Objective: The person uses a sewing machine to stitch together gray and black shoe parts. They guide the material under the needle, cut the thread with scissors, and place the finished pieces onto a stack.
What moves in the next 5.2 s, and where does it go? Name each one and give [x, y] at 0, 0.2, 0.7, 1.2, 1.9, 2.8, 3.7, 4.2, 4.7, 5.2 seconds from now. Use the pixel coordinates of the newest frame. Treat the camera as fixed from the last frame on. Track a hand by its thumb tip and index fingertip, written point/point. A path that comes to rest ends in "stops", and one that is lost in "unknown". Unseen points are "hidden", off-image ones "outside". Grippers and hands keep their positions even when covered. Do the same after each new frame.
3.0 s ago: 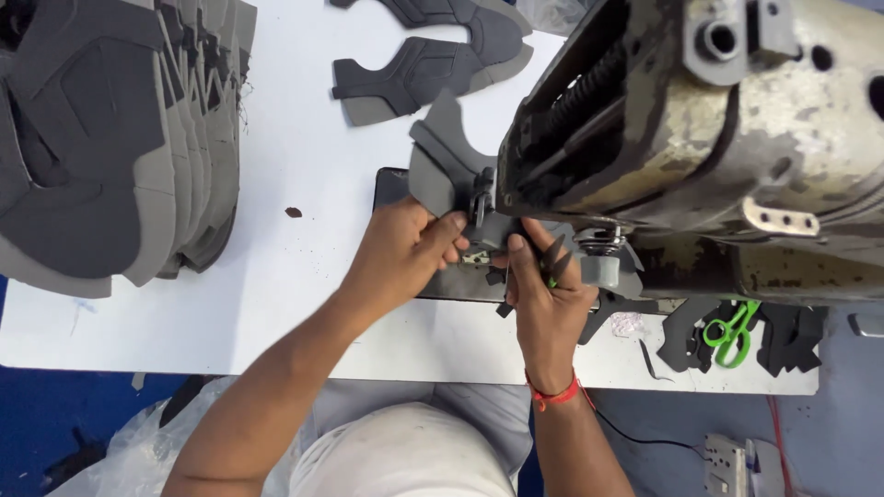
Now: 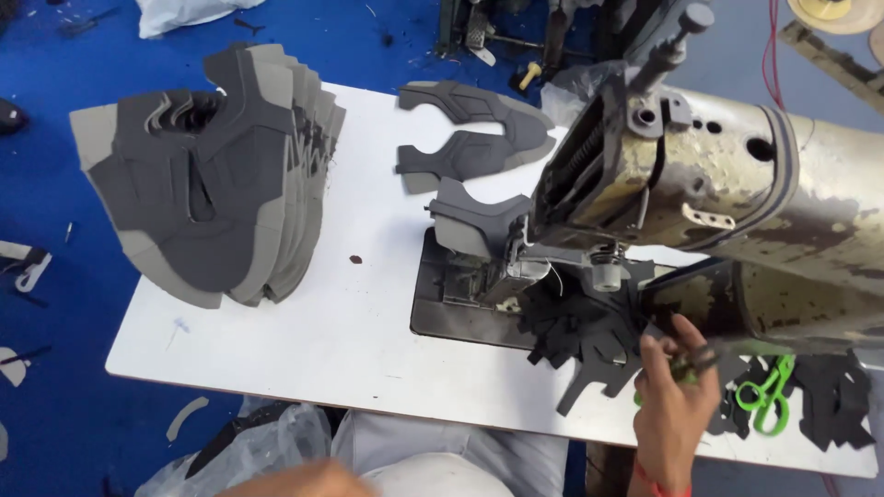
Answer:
green-handled thread snips: [684, 364] [633, 422] [590, 424] [583, 413] [479, 417] [659, 426] [564, 419] [583, 406] [555, 400] [541, 401]
gray and black shoe upper: [193, 186] [193, 186] [193, 186] [197, 190] [267, 301] [552, 393] [513, 380] [509, 386] [507, 383] [500, 384]
black Y-shaped trim strip: [597, 373] [590, 375] [496, 398] [523, 422] [418, 408] [646, 366] [521, 338] [493, 345] [492, 347] [484, 345]
left hand: outside [509, 444]/[512, 413] [463, 391]/[483, 380] [205, 207]/[141, 187] [222, 313]/[235, 298] [486, 368]/[488, 335] [510, 400]/[491, 347] [482, 367]/[481, 348] [479, 365]/[481, 341] [481, 368]/[477, 352]
right hand: [641, 343]/[669, 320] [588, 400]/[622, 371] [538, 405]/[550, 385] [540, 424]/[544, 425] [449, 430]/[441, 412] [640, 398]/[641, 392] [526, 395]/[530, 377] [552, 384]/[544, 369] [514, 394]/[520, 373] [503, 394]/[510, 373]

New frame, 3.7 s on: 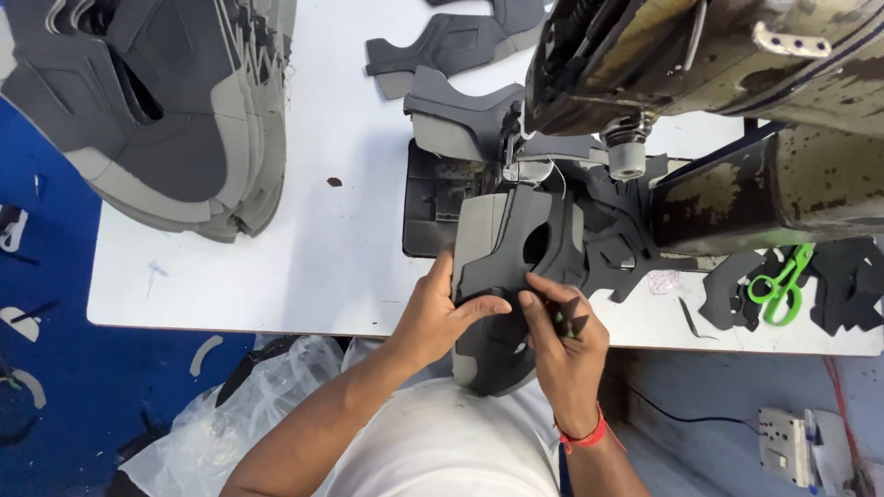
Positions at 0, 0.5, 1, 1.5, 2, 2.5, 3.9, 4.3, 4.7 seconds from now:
green-handled thread snips: [566, 319] [586, 304] [556, 303] [541, 306] [541, 305] [590, 323] [569, 334] [583, 357] [586, 351]
gray and black shoe upper: [508, 283] [505, 290] [503, 288] [495, 290] [491, 291] [496, 290] [507, 302] [518, 303] [519, 300]
black Y-shaped trim strip: [517, 242] [487, 252] [487, 256] [478, 254] [470, 257] [457, 251] [493, 268] [512, 287] [517, 283]
left hand: [507, 305]/[484, 253] [476, 274]/[474, 256] [472, 273]/[473, 250] [474, 275]/[470, 261] [468, 279]/[462, 267] [458, 274]/[452, 263] [485, 284]/[479, 251] [497, 273]/[488, 261] [501, 258]/[492, 247]
right hand: [525, 299]/[528, 280] [552, 285]/[544, 271] [513, 300]/[518, 279] [501, 301]/[508, 281] [509, 296]/[505, 282] [586, 297]/[562, 289] [523, 321]/[528, 301] [535, 338]/[542, 319] [538, 338]/[544, 320]

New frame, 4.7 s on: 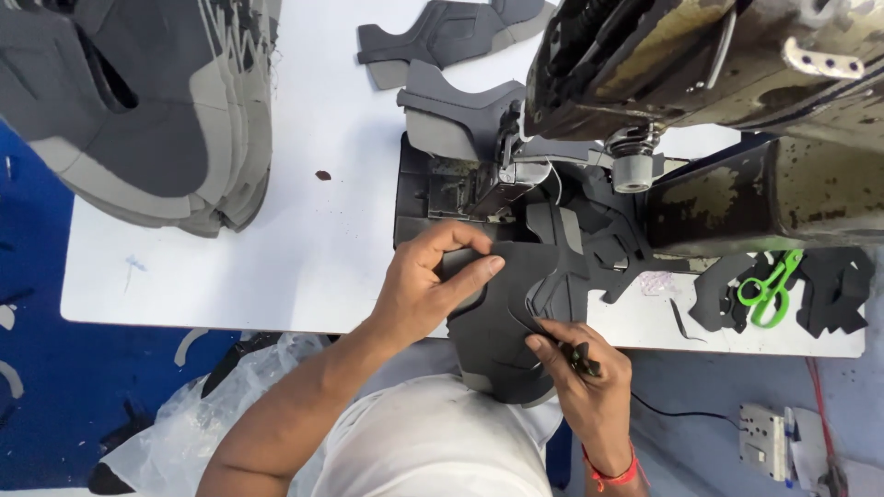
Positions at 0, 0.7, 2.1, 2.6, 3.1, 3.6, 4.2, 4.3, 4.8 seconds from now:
green-handled thread snips: [580, 359] [573, 329] [581, 278] [586, 241] [566, 220] [561, 213] [560, 227] [555, 229] [556, 213]
gray and black shoe upper: [514, 311] [500, 266] [499, 247] [500, 225] [469, 196] [452, 206] [457, 207] [451, 206] [450, 190]
black Y-shaped trim strip: [511, 287] [502, 246] [508, 210] [507, 189] [509, 176] [503, 175] [507, 177] [507, 175] [504, 156]
left hand: [495, 265]/[486, 252] [488, 221]/[481, 222] [483, 217]/[458, 211] [484, 187]/[463, 188] [492, 142]/[480, 129] [501, 189]/[475, 156] [497, 199]/[479, 155] [497, 198]/[481, 152] [494, 179]/[481, 131]
right hand: [531, 344]/[538, 325] [524, 315]/[530, 297] [528, 269]/[531, 259] [533, 237]/[534, 232] [516, 212]/[513, 218] [514, 204]/[510, 222] [514, 215]/[504, 225] [513, 214]/[501, 227] [516, 189]/[500, 209]

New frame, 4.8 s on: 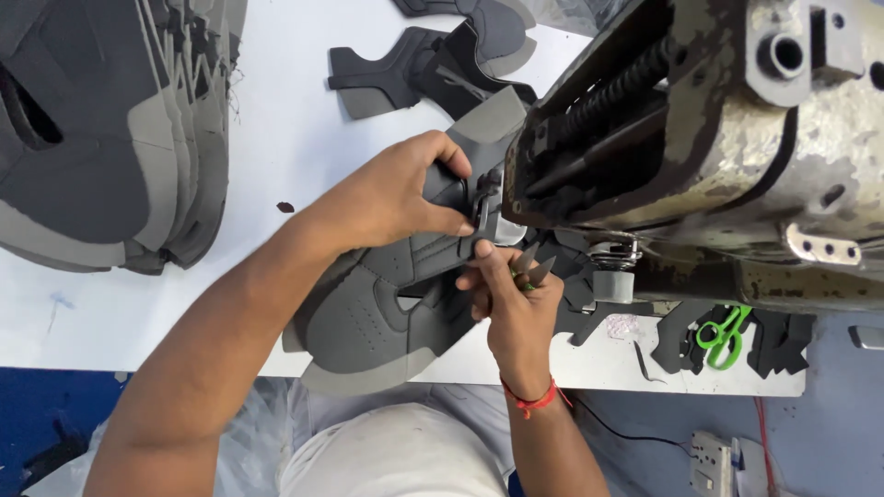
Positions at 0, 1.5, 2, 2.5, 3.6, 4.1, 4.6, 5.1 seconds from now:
green-handled thread snips: [529, 271] [639, 292] [649, 255] hidden [423, 230] [421, 253] [414, 329] [559, 320]
gray and black shoe upper: [470, 33] [470, 33] [470, 33] [470, 33] [396, 58] [415, 54] [490, 46] hidden
gray and black shoe upper: [467, 80] [467, 80] [467, 80] [389, 50] [164, 147] [257, 75] [352, 23] [421, 12]
gray and black shoe upper: [414, 262] [476, 250] [485, 248] [437, 267] [437, 267] [437, 267] [437, 267] [482, 258]
left hand: [465, 233]/[453, 177] [417, 252]/[390, 211] [389, 106]/[402, 153] [377, 71]/[369, 26] [299, 199]/[316, 177] [297, 169]/[345, 146] [334, 95]/[397, 67] [462, 276]/[461, 238]
right hand: [488, 244]/[471, 260] [573, 281]/[578, 277] [589, 248]/[593, 243] [613, 260]/[624, 247] [356, 213]/[407, 199] [372, 239]/[432, 218] [360, 347]/[384, 306] [509, 317]/[541, 257]

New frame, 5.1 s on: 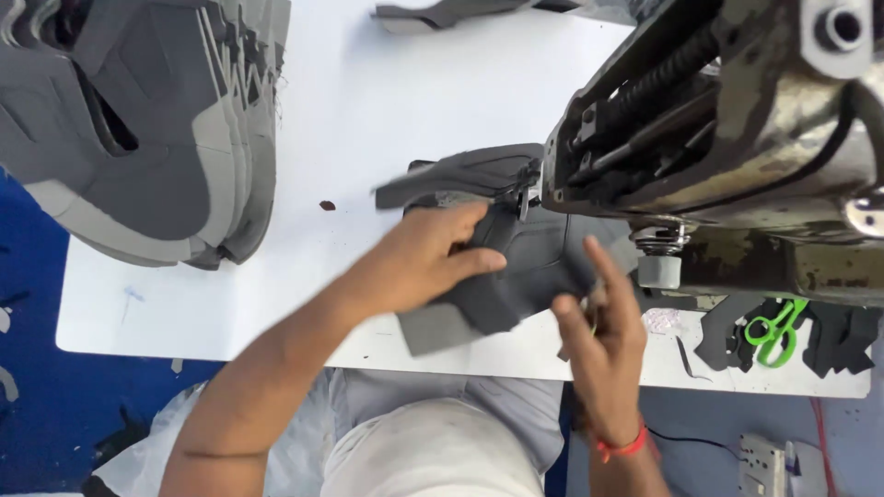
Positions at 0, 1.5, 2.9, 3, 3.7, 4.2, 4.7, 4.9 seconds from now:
green-handled thread snips: [595, 311] [607, 254] [607, 267] [604, 269] [577, 329] [679, 276] [604, 374] [559, 360]
gray and black shoe upper: [518, 248] [517, 224] [530, 211] [536, 208] [496, 174] [500, 166] stops
black Y-shaped trim strip: hidden hidden hidden hidden [643, 326] [643, 326] [498, 314] [481, 316]
left hand: [499, 264]/[497, 228] [512, 227]/[514, 166] [492, 213]/[497, 234] [494, 199]/[495, 222] [474, 192]/[483, 226] [483, 291]/[494, 296] [503, 296]/[509, 294] [477, 302]/[483, 295]
right hand: [544, 307]/[576, 248] [570, 228]/[562, 221] [566, 242]/[572, 217] [565, 242]/[574, 216] [556, 308]/[559, 293] [654, 254]/[662, 243] [573, 343]/[584, 323] [517, 343]/[523, 313]

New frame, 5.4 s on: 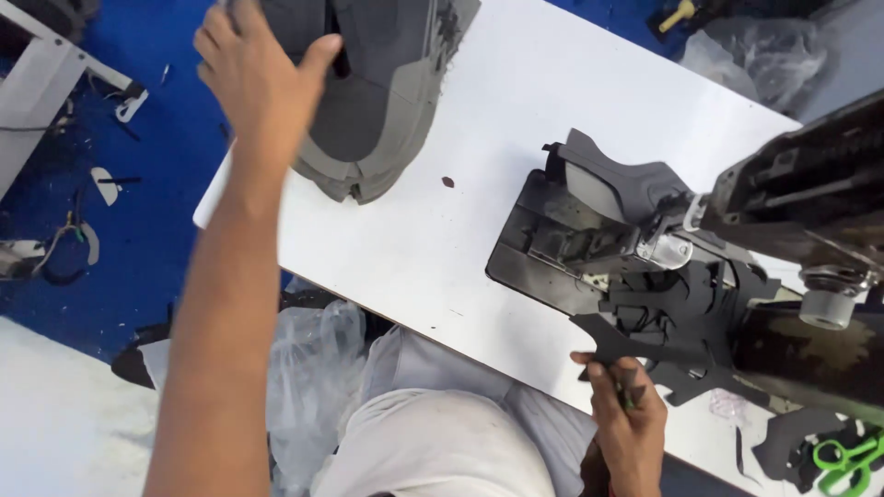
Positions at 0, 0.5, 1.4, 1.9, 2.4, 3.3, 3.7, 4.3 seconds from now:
green-handled thread snips: [627, 391] [565, 397] [777, 486] [670, 422] [671, 406] [649, 394] [643, 383] [638, 385]
gray and black shoe upper: [345, 76] [299, 122] [614, 358] [603, 350] [585, 347] stops
black Y-shaped trim strip: [608, 338] [534, 357] [752, 413] [660, 321] [615, 300] [611, 303] [609, 299] [604, 305]
left hand: [331, 55]/[268, 27] [230, 57]/[184, 19] [594, 326]/[590, 292] [610, 374]/[600, 303] [572, 314]/[569, 299] [559, 301]/[558, 290] [563, 302]/[562, 286] [576, 328]/[568, 315]
right hand: [594, 370]/[588, 369] [533, 381]/[527, 365] [748, 437]/[735, 432] [636, 386]/[642, 369] [644, 369]/[638, 351] [615, 368]/[605, 347] [605, 355]/[601, 341] [603, 360]/[602, 347]

